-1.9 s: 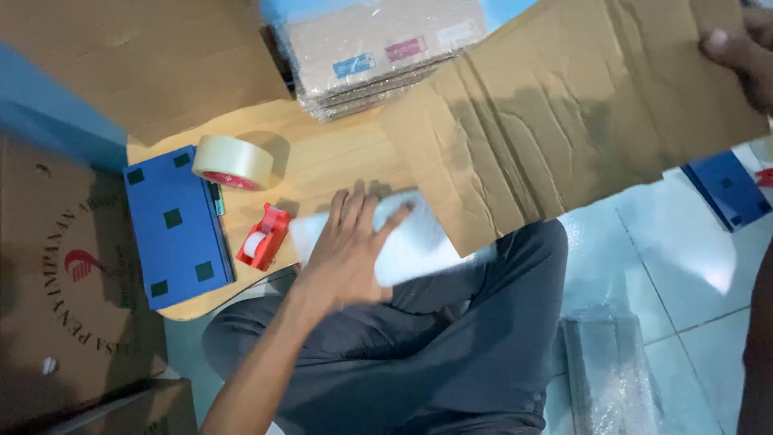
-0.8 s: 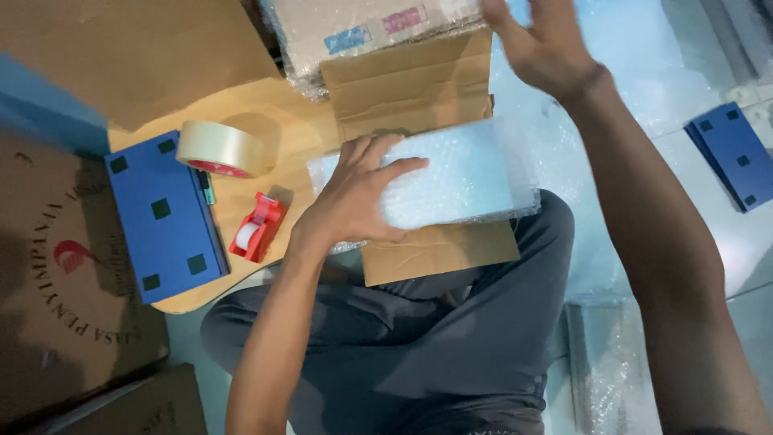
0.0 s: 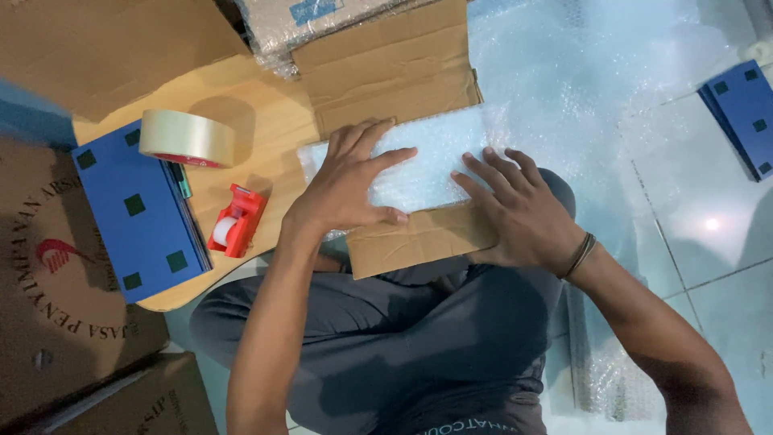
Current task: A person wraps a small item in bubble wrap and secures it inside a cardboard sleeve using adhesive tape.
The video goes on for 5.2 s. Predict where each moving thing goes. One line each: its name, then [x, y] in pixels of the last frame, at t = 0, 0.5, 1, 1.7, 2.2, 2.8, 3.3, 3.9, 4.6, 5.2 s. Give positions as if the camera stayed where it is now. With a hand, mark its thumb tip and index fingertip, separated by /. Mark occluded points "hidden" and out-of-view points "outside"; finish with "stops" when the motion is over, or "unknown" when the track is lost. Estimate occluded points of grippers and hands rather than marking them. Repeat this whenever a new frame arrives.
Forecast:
brown cardboard sheet: [400, 130] [408, 126] [395, 112] [388, 106] [386, 105] [378, 103] [381, 111] [384, 119] [385, 108] [383, 108]
bubble-wrapped flat white item: [408, 169] [410, 166] [403, 166] [396, 151] [394, 147] [380, 141] stops
left hand: [408, 227]/[409, 159] [405, 286]/[398, 218] [386, 225]/[384, 217] [391, 210]/[375, 177] [385, 190]/[379, 160] [383, 188]/[368, 154] [375, 183]/[366, 144] [373, 159]/[366, 125] [389, 168]/[371, 124] [380, 163]/[371, 121]
right hand: [473, 259]/[455, 176] [471, 261]/[461, 184] [454, 224]/[466, 181] [445, 178]/[450, 149] [427, 182]/[448, 148] [418, 193]/[429, 140] [434, 198]/[420, 129] [424, 168]/[412, 105] [425, 152]/[409, 68] [403, 136]/[393, 6]

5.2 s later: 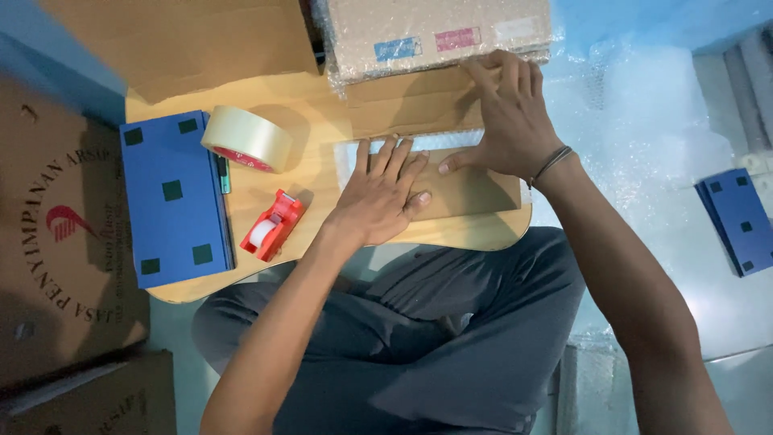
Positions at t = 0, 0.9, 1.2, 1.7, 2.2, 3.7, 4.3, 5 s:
brown cardboard sheet: [430, 145] [439, 177] [439, 176] [437, 175] [439, 171] [427, 183] [433, 189] [433, 189]
roll of clear packing tape: [246, 139] [246, 139] [246, 139] [246, 139] [246, 139] [243, 144] [357, 249] [419, 312]
left hand: [422, 194]/[418, 155] [431, 201]/[422, 158] [433, 212]/[412, 163] [422, 224]/[420, 158] [432, 215]/[425, 157] [221, 152]/[224, 109] [350, 227]/[343, 196] [406, 290]/[401, 269]
right hand: [446, 173]/[464, 62] [463, 201]/[484, 131] [460, 224]/[473, 148] [458, 227]/[472, 180] [436, 225]/[453, 153] [436, 243]/[444, 140] [451, 292]/[462, 247] [433, 361]/[439, 343]

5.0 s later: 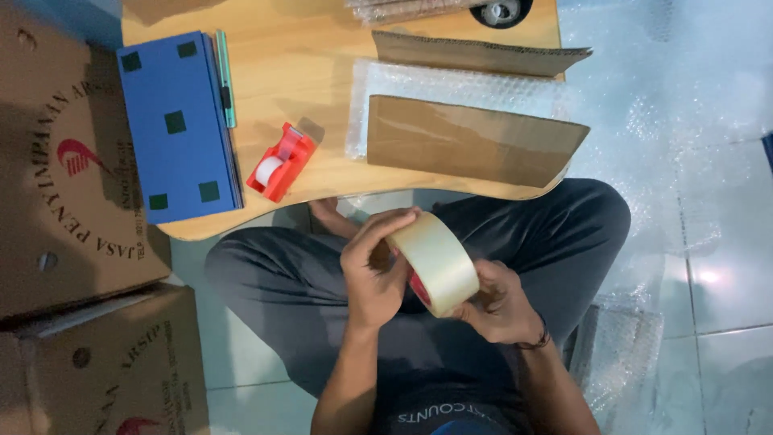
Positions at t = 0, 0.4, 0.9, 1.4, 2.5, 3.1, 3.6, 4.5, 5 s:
roll of clear packing tape: [432, 263] [441, 268] [417, 265] [421, 267] [423, 268] [423, 288] [428, 268] [422, 278] [423, 280]
left hand: [419, 239]/[415, 216] [436, 252]/[425, 240] [424, 247]/[408, 219] [435, 259]/[393, 217] [418, 247]/[414, 243] [424, 252]/[405, 228] [425, 264]/[405, 251] [417, 260]/[411, 239] [420, 254]/[422, 255]
right hand: [443, 314]/[451, 296] [461, 280]/[460, 297] [438, 308]/[430, 289] [439, 311]/[429, 297] [449, 304]/[430, 302] [435, 334]/[424, 325] [443, 319]/[423, 302] [448, 332]/[437, 321] [445, 325]/[433, 323]

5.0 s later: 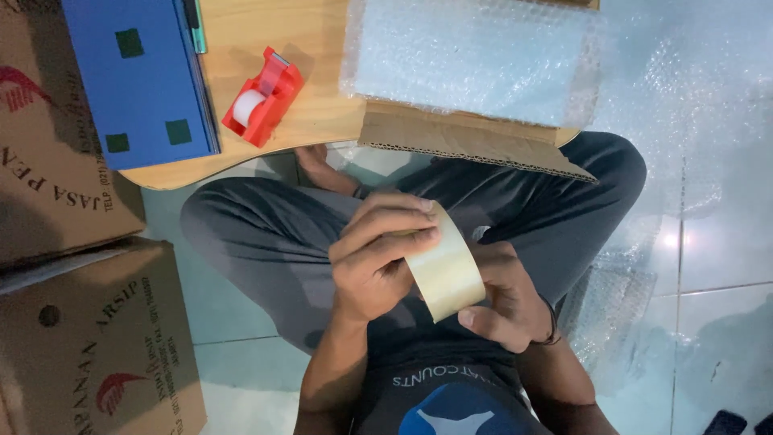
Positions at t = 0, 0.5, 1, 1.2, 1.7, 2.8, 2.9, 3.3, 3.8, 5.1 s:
roll of clear packing tape: [442, 262] [458, 274] [449, 270] [451, 269] [454, 267] [451, 265] [449, 264] [449, 263] [451, 262] [448, 256]
left hand: [439, 231]/[443, 234] [451, 247]/[434, 207] [442, 249]/[433, 243] [443, 251]/[434, 238] [442, 217]/[441, 207] [438, 221]/[430, 213] [437, 217]/[430, 209] [435, 211]/[430, 204] [436, 217]/[426, 207] [430, 210]/[422, 199]
right hand: [462, 311]/[447, 308] [475, 335]/[444, 313] [471, 334]/[466, 318] [475, 333]/[459, 317] [484, 325]/[465, 304] [484, 312]/[454, 305] [486, 312]/[454, 300] [486, 310]/[456, 288] [483, 307]/[461, 302] [484, 299]/[472, 297]

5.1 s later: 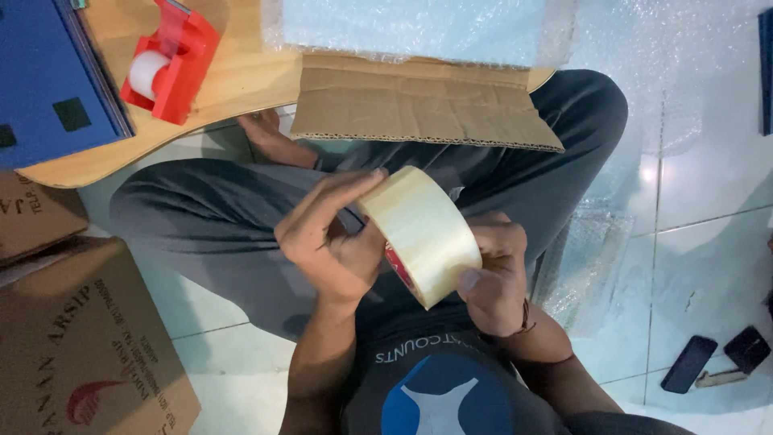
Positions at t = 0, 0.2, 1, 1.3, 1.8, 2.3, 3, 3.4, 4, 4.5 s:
roll of clear packing tape: [419, 237] [423, 239] [425, 249] [440, 251] [483, 236] [489, 240] [487, 237] [483, 233] [489, 232] [492, 231]
left hand: [395, 186]/[384, 174] [392, 194]/[381, 184] [399, 209]/[379, 197] [409, 217]/[388, 209] [484, 273]/[487, 224] [454, 251]/[472, 232] [464, 272]/[467, 251] [450, 271]/[462, 245] [460, 269]/[466, 246] [464, 257]/[455, 252]
right hand: [461, 280]/[449, 278] [469, 278]/[459, 283] [466, 258]/[474, 290] [514, 241]/[491, 283] [490, 279]/[483, 248] [497, 284]/[488, 258] [504, 288]/[489, 262] [482, 264]/[493, 260] [492, 235]/[508, 238] [489, 233]/[508, 238]

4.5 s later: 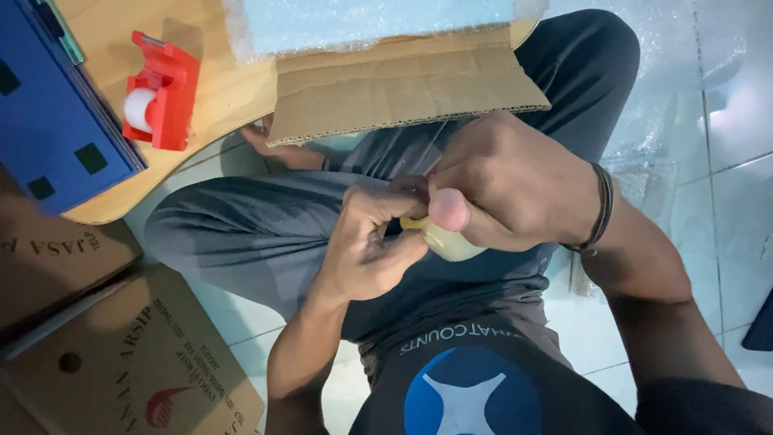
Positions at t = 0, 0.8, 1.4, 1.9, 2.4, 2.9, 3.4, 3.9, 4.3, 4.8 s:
roll of clear packing tape: [447, 211] [446, 215] [451, 211] [447, 177] [431, 181] [431, 184] [427, 180] [426, 177] [415, 181] [417, 196]
left hand: [426, 242]/[417, 238] [428, 249]/[430, 244] [434, 244]/[438, 234] [437, 238]/[441, 207] [438, 242]/[433, 211] [440, 242]/[436, 204] [431, 227]/[429, 196] [431, 225]/[428, 184] [440, 203]/[429, 168] [430, 212]/[428, 171]
right hand: [428, 215]/[471, 215] [431, 195]/[457, 202] [429, 190]/[479, 196] [452, 240]/[477, 201] [471, 223]/[467, 209] [462, 202]/[470, 193] [470, 221]/[469, 174] [465, 197]/[459, 184] [468, 193]/[455, 193] [514, 171]/[486, 183]

